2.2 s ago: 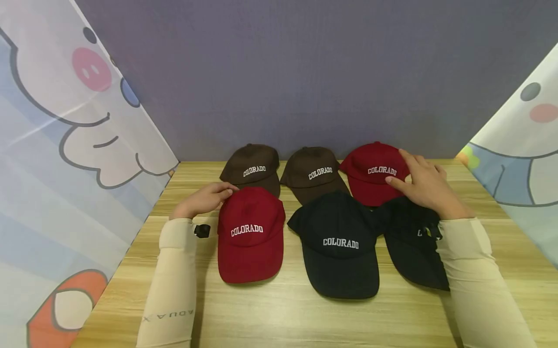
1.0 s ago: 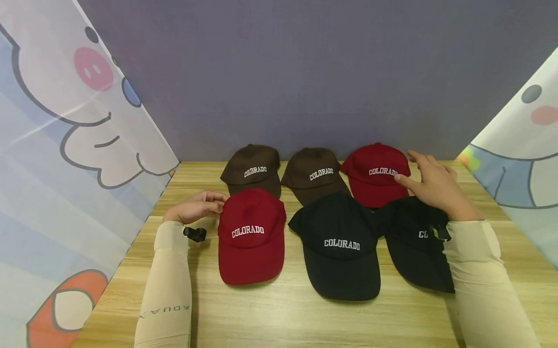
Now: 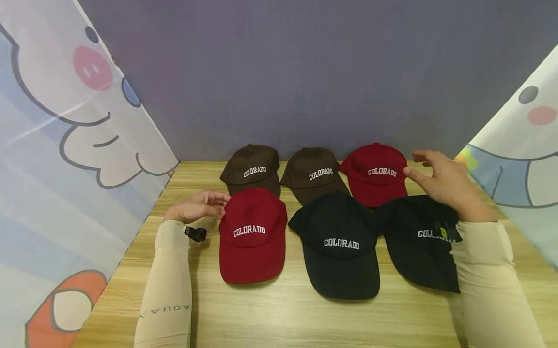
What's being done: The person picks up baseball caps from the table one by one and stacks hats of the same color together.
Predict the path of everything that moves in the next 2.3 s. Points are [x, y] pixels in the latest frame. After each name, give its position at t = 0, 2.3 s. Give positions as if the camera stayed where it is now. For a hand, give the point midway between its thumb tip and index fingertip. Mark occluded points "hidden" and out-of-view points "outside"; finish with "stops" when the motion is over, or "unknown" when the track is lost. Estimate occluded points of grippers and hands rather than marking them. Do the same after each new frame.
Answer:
right hand: [416, 161] [409, 148]

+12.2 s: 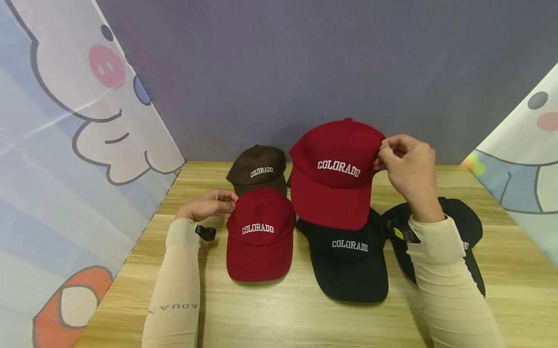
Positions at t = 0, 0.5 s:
right hand: [383, 144] [372, 149]

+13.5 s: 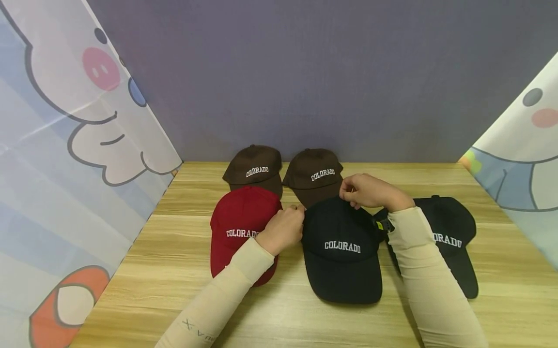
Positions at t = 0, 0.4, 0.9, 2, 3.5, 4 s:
left hand: [302, 222] [296, 226] [292, 222] [292, 215] [302, 209] [302, 210]
right hand: [344, 199] [341, 201] [356, 185] [444, 181] [445, 201] [446, 199]

